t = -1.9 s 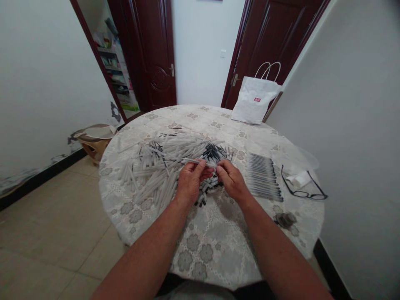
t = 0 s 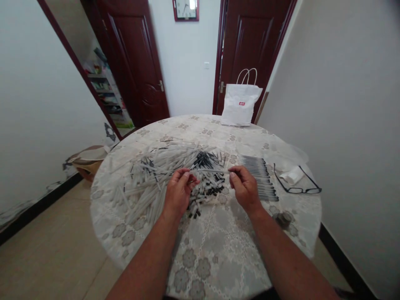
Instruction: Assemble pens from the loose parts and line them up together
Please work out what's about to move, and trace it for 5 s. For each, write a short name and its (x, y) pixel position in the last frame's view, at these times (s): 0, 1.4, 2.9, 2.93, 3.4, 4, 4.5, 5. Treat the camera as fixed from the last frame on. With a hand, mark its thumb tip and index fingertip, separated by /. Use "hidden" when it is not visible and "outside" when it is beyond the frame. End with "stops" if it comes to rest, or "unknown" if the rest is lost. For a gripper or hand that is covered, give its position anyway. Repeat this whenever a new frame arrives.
translucent pen with black tip: (209, 170) (198, 179) (256, 199) (256, 199) (254, 201) (266, 206) stops
left hand: (191, 173)/(189, 172) (184, 170)/(184, 169) (207, 180)/(208, 183) (207, 180)/(208, 184) (195, 174)/(197, 177) (186, 172)/(188, 173) (188, 173)/(190, 174) (189, 189)/(191, 189)
right hand: (233, 175)/(229, 172) (213, 188)/(208, 182) (270, 203)/(267, 204) (270, 203)/(267, 204) (258, 202)/(259, 202) (222, 183)/(224, 181) (219, 177)/(221, 177) (222, 174)/(221, 174)

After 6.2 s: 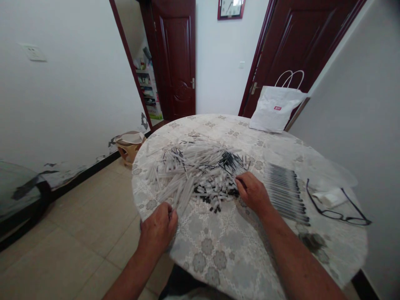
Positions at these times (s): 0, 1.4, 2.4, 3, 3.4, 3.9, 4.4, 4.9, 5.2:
translucent pen barrel: (177, 200) (198, 166) (203, 168) (223, 173) (221, 174) (214, 170) (212, 168) stops
left hand: (173, 211)/(171, 214) (191, 164)/(192, 164) (207, 168)/(205, 165) (227, 173)/(227, 174) (222, 170)/(221, 172) (218, 169)/(216, 170) stops
right hand: (237, 181)/(236, 181) (239, 180)/(237, 181) (234, 182)/(231, 182) (236, 187)/(235, 184) (240, 180)/(238, 180) (232, 189)/(232, 188) (235, 185)/(235, 184) (235, 192)/(233, 193) (235, 190)/(233, 191)

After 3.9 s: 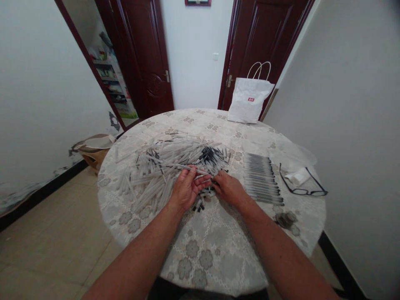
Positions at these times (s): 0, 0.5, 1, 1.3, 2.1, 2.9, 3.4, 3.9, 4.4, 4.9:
right hand: (214, 186)/(214, 185) (217, 181)/(217, 180) (217, 188)/(215, 190) (217, 187)/(216, 188) (213, 184)/(214, 185) (211, 178)/(211, 175) (211, 179)/(211, 178) (211, 179)/(211, 177) (212, 177)/(211, 177) (212, 180)/(212, 181)

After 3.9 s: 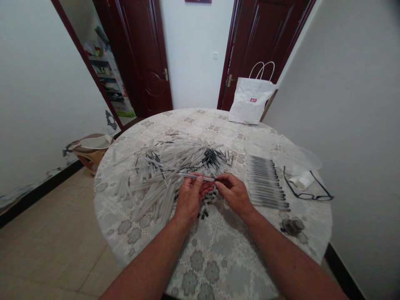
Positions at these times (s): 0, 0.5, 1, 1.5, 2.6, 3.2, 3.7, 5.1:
translucent pen barrel: (196, 178) (198, 178) (199, 179) (199, 180) (200, 179) (201, 182) (218, 171) (216, 174)
left hand: (204, 177)/(200, 177) (205, 179)/(202, 177) (206, 180)/(203, 178) (206, 180)/(204, 180) (206, 179)/(205, 180) (210, 183)/(208, 184) (195, 225)/(197, 219) (182, 167)/(182, 163)
right hand: (217, 184)/(216, 182) (218, 183)/(217, 182) (218, 186)/(217, 187) (220, 185)/(220, 190) (220, 185)/(219, 186) (217, 189)/(213, 186) (227, 180)/(224, 177) (224, 185)/(221, 181)

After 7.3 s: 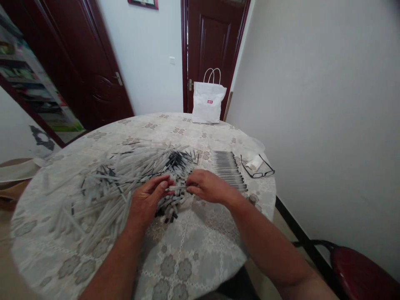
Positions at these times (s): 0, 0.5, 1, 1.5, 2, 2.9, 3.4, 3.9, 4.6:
translucent pen barrel: (181, 183) (225, 163) (222, 168) hidden hidden hidden hidden hidden hidden
translucent pen barrel: hidden hidden hidden hidden hidden (150, 182) (146, 182) (138, 181) (135, 181)
thin black ink refill: hidden hidden hidden hidden hidden hidden (185, 168) (184, 167) (177, 172)
left hand: (167, 182)/(169, 179) (145, 178)/(149, 179) (126, 180)/(133, 179) (131, 180)/(139, 181) (129, 181)/(140, 182) (162, 181)/(164, 180) (146, 177)/(152, 180) (151, 179)/(153, 178) (146, 178)/(148, 178)
right hand: (190, 187)/(189, 187) (229, 168)/(227, 169) (224, 169)/(224, 170) (171, 183)/(168, 180) (168, 184)/(163, 179) (179, 180)/(178, 179) (189, 173)/(190, 172) (195, 172)/(194, 172) (198, 169)/(197, 168)

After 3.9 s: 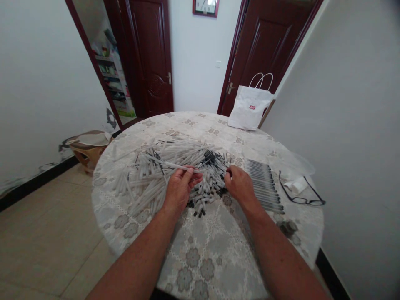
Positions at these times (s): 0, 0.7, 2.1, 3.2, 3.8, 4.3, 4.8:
translucent pen barrel: (181, 167) (179, 167) (197, 177) (187, 169) (189, 172) stops
left hand: (193, 169)/(192, 169) (189, 167)/(189, 167) (206, 182)/(207, 180) (195, 170)/(195, 169) (199, 173)/(199, 170) (202, 174)/(202, 171) (203, 174)/(203, 172)
right hand: (229, 174)/(227, 174) (236, 172)/(235, 171) (215, 183)/(212, 181) (222, 195)/(221, 196) (214, 176)/(213, 174) stops

